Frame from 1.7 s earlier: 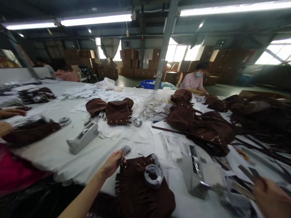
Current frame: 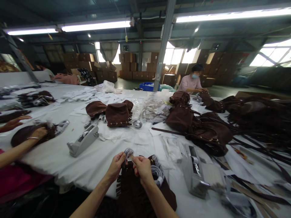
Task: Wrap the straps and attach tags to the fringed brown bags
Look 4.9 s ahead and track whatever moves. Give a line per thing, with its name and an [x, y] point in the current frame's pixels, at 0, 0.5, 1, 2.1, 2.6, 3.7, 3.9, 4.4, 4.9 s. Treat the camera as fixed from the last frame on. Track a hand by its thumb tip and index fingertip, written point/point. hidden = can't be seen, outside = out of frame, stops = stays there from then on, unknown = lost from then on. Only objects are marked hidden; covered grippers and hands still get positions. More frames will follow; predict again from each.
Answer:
small coiled strap wrapped in white paper: [129, 153] [133, 156] [136, 157] [133, 155] [134, 157] [134, 156] [133, 156] [133, 156] [131, 157]
left hand: [126, 153]/[128, 156] [131, 156]/[128, 158] [135, 159]/[132, 159] [134, 154]/[131, 156] [136, 157]/[135, 157] [135, 155]/[132, 156] [135, 154]/[132, 155] [134, 154]/[132, 155] [131, 155]/[131, 156]
right hand: [133, 156]/[133, 162] [133, 155]/[132, 160] [136, 156]/[136, 160] [138, 161]/[135, 161] [137, 156]/[136, 157] [137, 159]/[133, 155] [137, 159]/[132, 154] [138, 158]/[133, 154] [135, 156]/[130, 154]

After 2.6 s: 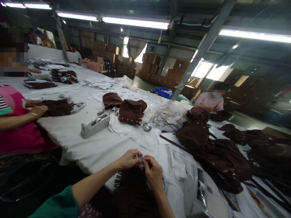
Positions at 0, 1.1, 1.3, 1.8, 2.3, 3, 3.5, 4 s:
left hand: [142, 160]/[141, 160] [142, 158]/[138, 158] [142, 157]/[138, 157] [142, 157]/[139, 156] [138, 157]/[138, 158] [137, 157]/[137, 158] [139, 157]/[135, 152] [138, 163]/[132, 156]
right hand: [144, 160]/[142, 160] [143, 163]/[139, 157] [143, 162]/[139, 156] [144, 162]/[140, 156] [143, 159]/[138, 156] stops

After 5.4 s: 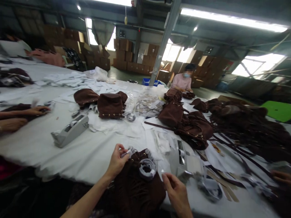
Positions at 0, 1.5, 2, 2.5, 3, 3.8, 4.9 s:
fringed brown suede bag: [137, 187] [137, 187] [137, 187] [137, 187] [137, 187] [129, 175] [128, 165]
small coiled strap wrapped in white paper: [130, 152] [131, 149] [123, 148] [124, 149] [116, 126] [128, 137] [128, 137]
large coiled strap wrapped in white paper: [147, 168] [147, 168] [147, 168] [147, 168] [141, 166] hidden [156, 177]
left hand: [131, 152]/[124, 149] [129, 148]/[129, 147] [124, 144]/[121, 146] [127, 149]/[123, 146] [121, 127]/[118, 123] [134, 150]/[135, 150] [133, 147]/[133, 151]
right hand: [163, 175]/[161, 177] [130, 150]/[133, 146] [127, 148]/[124, 144] [132, 151]/[128, 145] [137, 172]/[134, 160] [147, 162]/[144, 157] [127, 156]/[126, 161]

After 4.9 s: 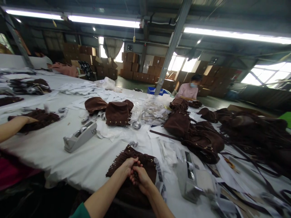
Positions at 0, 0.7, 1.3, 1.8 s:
fringed brown suede bag: [134, 176] [135, 172] [142, 169] [148, 168]
left hand: [138, 157]/[138, 162] [138, 161]/[136, 165] [151, 141]/[150, 147] [156, 125]/[156, 126]
right hand: [132, 166]/[131, 172] [136, 175]/[138, 183] [135, 176]/[135, 185] [138, 177]/[137, 175]

